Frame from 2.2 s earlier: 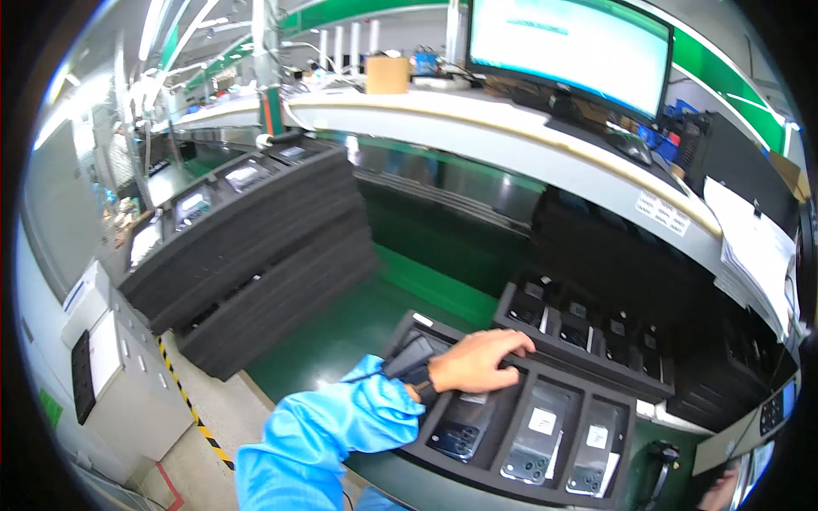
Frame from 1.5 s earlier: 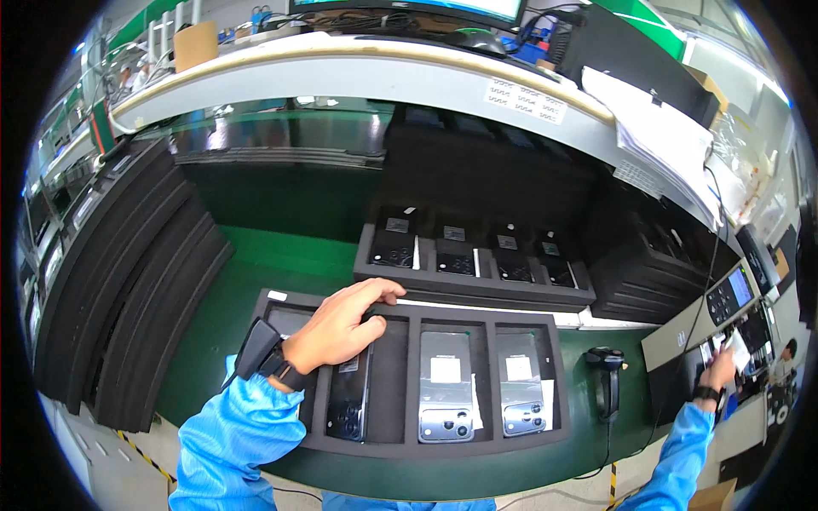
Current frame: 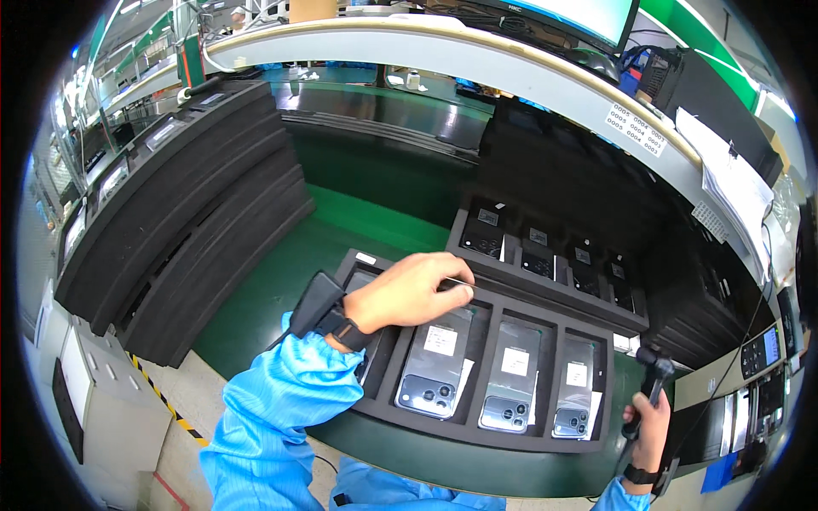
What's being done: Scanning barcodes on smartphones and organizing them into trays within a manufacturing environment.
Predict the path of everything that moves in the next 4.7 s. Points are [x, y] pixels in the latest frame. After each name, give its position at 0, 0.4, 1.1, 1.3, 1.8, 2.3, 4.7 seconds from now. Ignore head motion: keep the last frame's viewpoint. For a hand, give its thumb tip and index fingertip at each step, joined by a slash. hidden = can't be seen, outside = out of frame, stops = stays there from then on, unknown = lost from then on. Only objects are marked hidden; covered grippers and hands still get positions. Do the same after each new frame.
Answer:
black barcode scanner: [651, 383] [417, 350] [619, 386] [663, 408] [643, 385] [648, 387] [657, 393]
black foam phone tray: [483, 364] [483, 364] [472, 361] [483, 366] [526, 371] [533, 372] [533, 372]
blue smartphone: [362, 284] [362, 284] [362, 284] [362, 284] [362, 284] [425, 370] [430, 365]
left hand: [466, 295]/[464, 281] [280, 295]/[312, 276] [276, 316]/[320, 302] [290, 327]/[328, 311] [343, 354]/[369, 328] [457, 338]/[473, 284] [471, 306]/[471, 285]
right hand: [636, 395]/[640, 381] [410, 366]/[397, 364] [596, 411]/[601, 389] [643, 420]/[648, 409] [630, 394]/[637, 393] [637, 397]/[643, 397] [702, 410]/[698, 407]

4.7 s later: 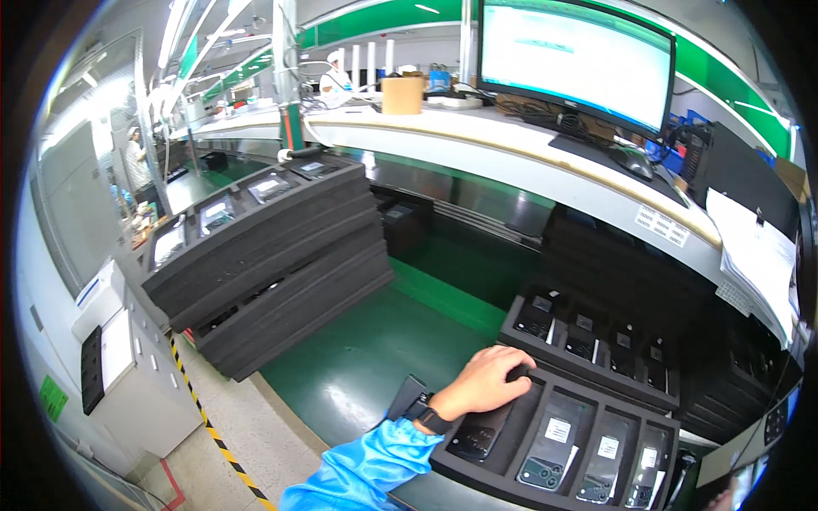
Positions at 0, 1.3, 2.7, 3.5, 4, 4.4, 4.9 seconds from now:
black foam phone tray: [569, 441] [578, 445] [609, 339] stops
stack of foam phone trays: [403, 220] [403, 220] [403, 220] [452, 234] [447, 230] [440, 262] [432, 267]
blue smartphone: [481, 428] [546, 305] stops
left hand: [525, 381]/[528, 363] [450, 413]/[453, 376] [517, 280]/[506, 281] [473, 239]/[476, 252] [418, 227]/[430, 238] [397, 276]/[408, 289] [359, 293]/[369, 301]
right hand: [728, 488]/[725, 486] [642, 503]/[659, 499] [654, 400]/[688, 372] [650, 400]/[684, 376] stops

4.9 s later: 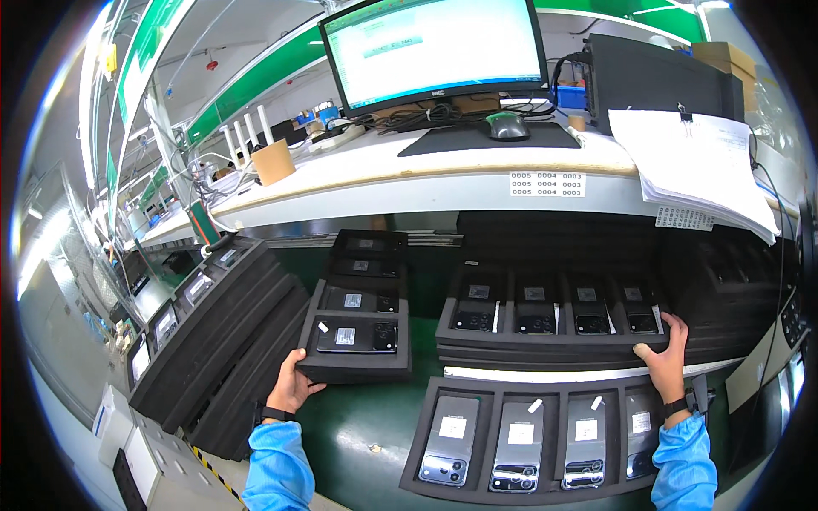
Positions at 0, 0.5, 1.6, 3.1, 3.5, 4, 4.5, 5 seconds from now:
black barcode scanner: hidden hidden [709, 430] [688, 415] [689, 406] [678, 408] stops
stack of foam phone trays: [362, 307] [367, 322] [305, 412] stops
blue smartphone: [642, 434] [642, 434] [642, 434] [625, 445] [628, 443] [622, 443] stops
left hand: [306, 352]/[324, 355] [330, 373]/[333, 377] [518, 402]/[529, 381] [634, 417]/[638, 397] [649, 400]/[642, 382] [642, 399]/[635, 380] [637, 403]/[641, 374] [637, 403]/[645, 367]
right hand: [638, 350]/[664, 314] [641, 347]/[664, 312] [694, 435]/[695, 428] [684, 427]/[688, 414] [686, 410]/[694, 401] [677, 409]/[688, 395] [677, 415]/[688, 408] [678, 415]/[688, 407]

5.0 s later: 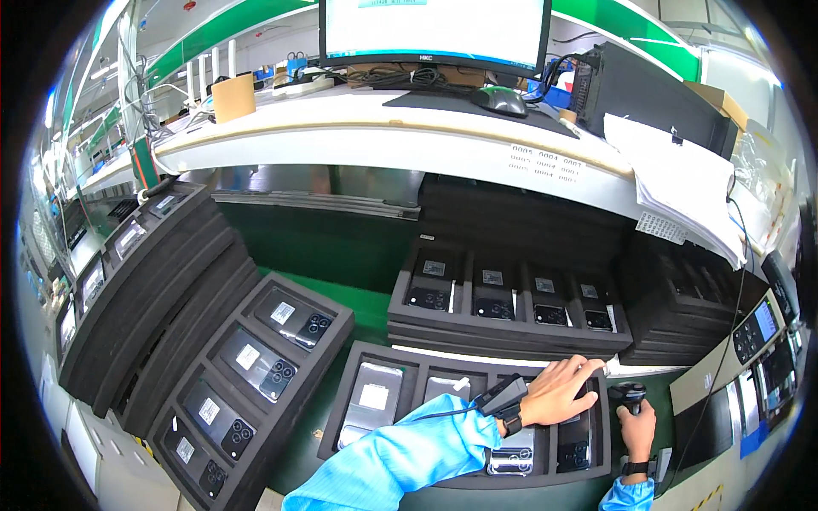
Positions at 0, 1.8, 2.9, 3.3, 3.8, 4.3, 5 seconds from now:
black barcode scanner: [630, 401] [625, 417] [619, 428] [553, 448] [640, 412] [631, 407] [628, 405]
white printed label: hidden [703, 409] [591, 439] stops
left hand: [590, 398]/[598, 365] [586, 393]/[589, 363] [522, 392]/[528, 378] [525, 395]/[530, 383] [533, 403]/[536, 390] [538, 398]/[530, 380] [526, 391]/[539, 350]
right hand: [622, 413]/[632, 407] [693, 424]/[691, 418] [612, 434]/[597, 422] [538, 463]/[533, 463] [631, 420]/[635, 420] [622, 417]/[626, 419] [620, 415]/[624, 418]

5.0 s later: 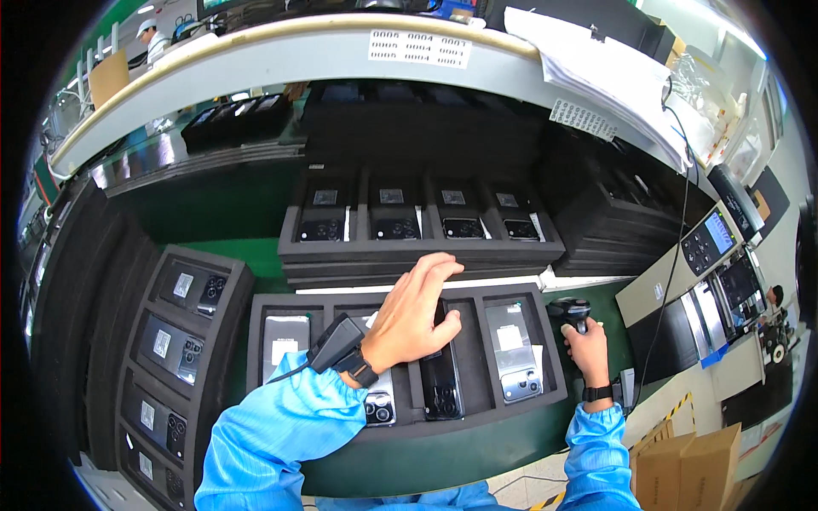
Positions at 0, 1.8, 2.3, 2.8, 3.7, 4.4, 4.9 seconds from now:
black barcode scanner: [573, 318] [566, 311] hidden hidden [578, 322] [410, 379] [569, 306]
left hand: [451, 316]/[456, 267] [455, 318]/[454, 279] [467, 306]/[463, 273] [472, 307]/[466, 291] [459, 329]/[461, 306] [383, 316]/[384, 309] [401, 314]/[396, 313]
right hand: [567, 329]/[572, 332] [578, 322]/[595, 309] unknown

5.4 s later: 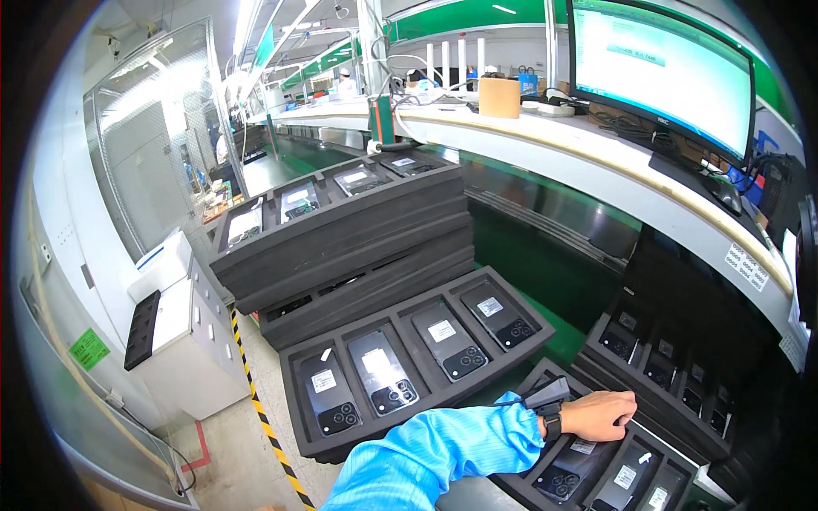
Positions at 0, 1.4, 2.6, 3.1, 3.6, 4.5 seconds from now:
black barcode scanner: hidden outside outside outside outside [658, 485]
gray smartphone: [570, 462] [566, 461] [558, 450] [556, 455] [566, 458] [530, 425]
left hand: [616, 429]/[614, 422] [602, 431]/[634, 406] [597, 420]/[626, 403] [600, 419]/[633, 407] [610, 421]/[637, 405] [605, 358]/[608, 351]

